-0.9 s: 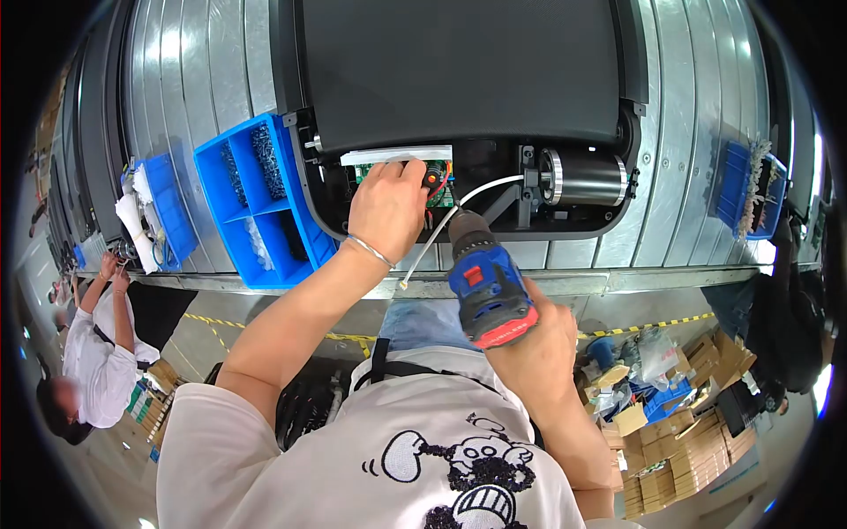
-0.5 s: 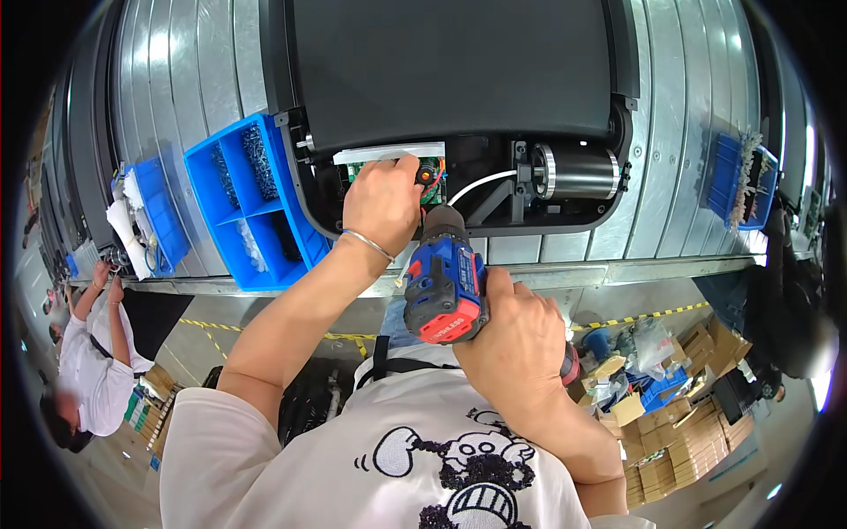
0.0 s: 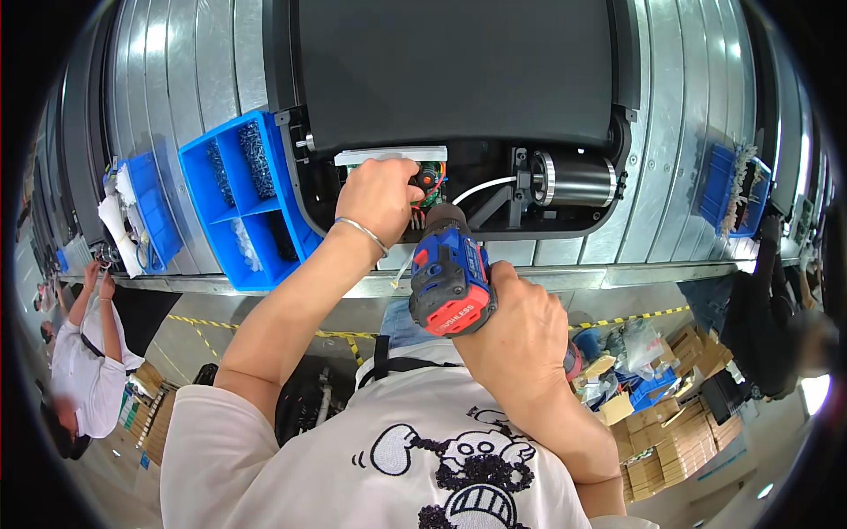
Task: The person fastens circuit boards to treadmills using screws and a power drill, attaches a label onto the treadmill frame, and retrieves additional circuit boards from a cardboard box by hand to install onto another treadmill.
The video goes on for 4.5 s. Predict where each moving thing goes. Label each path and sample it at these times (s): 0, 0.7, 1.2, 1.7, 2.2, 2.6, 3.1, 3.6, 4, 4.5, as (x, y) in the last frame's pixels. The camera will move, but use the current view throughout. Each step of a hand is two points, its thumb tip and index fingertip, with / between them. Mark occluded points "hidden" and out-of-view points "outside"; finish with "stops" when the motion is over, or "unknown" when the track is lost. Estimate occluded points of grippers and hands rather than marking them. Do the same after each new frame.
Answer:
blue and red cordless drill: (451, 276) (469, 252) (507, 388) (488, 407) (401, 392) (391, 329) (376, 269) (372, 255) (385, 221) (388, 217)
left hand: (416, 192)/(412, 177) (414, 194)/(407, 179) (404, 283)/(417, 277) (394, 329)/(405, 319) (331, 268)/(349, 267) (303, 204)/(320, 186) (303, 191)/(328, 160) (298, 190)/(312, 161) (234, 227)/(241, 212) (235, 254)/(239, 241)
right hand: (459, 311)/(495, 299) (489, 298)/(509, 285) (495, 431)/(501, 411) (475, 448)/(481, 434) (394, 421)/(401, 398) (368, 369)/(377, 359) (350, 316)/(365, 293) (342, 296)/(363, 272) (359, 275)/(373, 248) (373, 288)/(394, 269)

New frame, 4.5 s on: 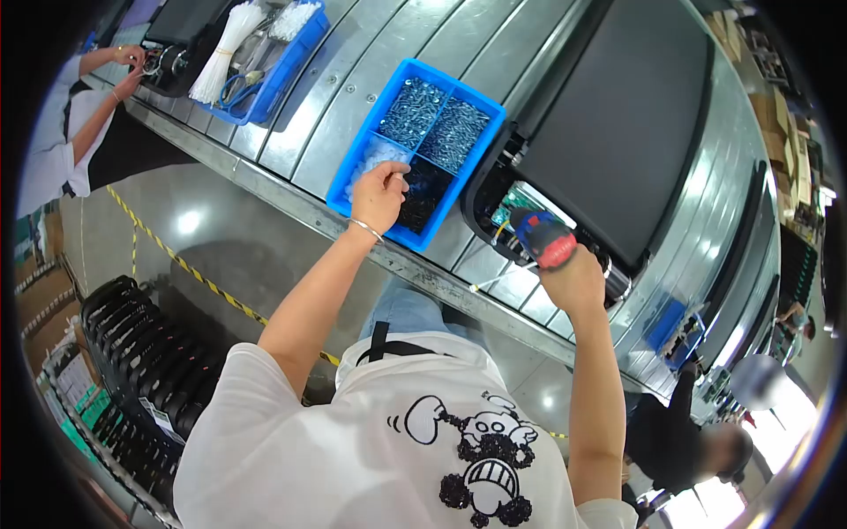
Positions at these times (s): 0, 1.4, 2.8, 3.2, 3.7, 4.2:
blue and red cordless drill: (544, 238) (628, 327) stops
white motor cable with connector: (510, 268) (558, 279) (570, 240) (572, 241) (580, 245) (580, 245)
left hand: (399, 177)/(408, 171) (492, 300)/(490, 295) (491, 205)/(495, 173) (489, 212)/(493, 185) (548, 239)/(558, 227) (546, 245)/(552, 231)
right hand: (547, 270)/(557, 267) (519, 312)/(517, 299) (513, 199)/(519, 209) (521, 200)/(527, 204) (604, 356)/(601, 355) (597, 384)/(600, 382)

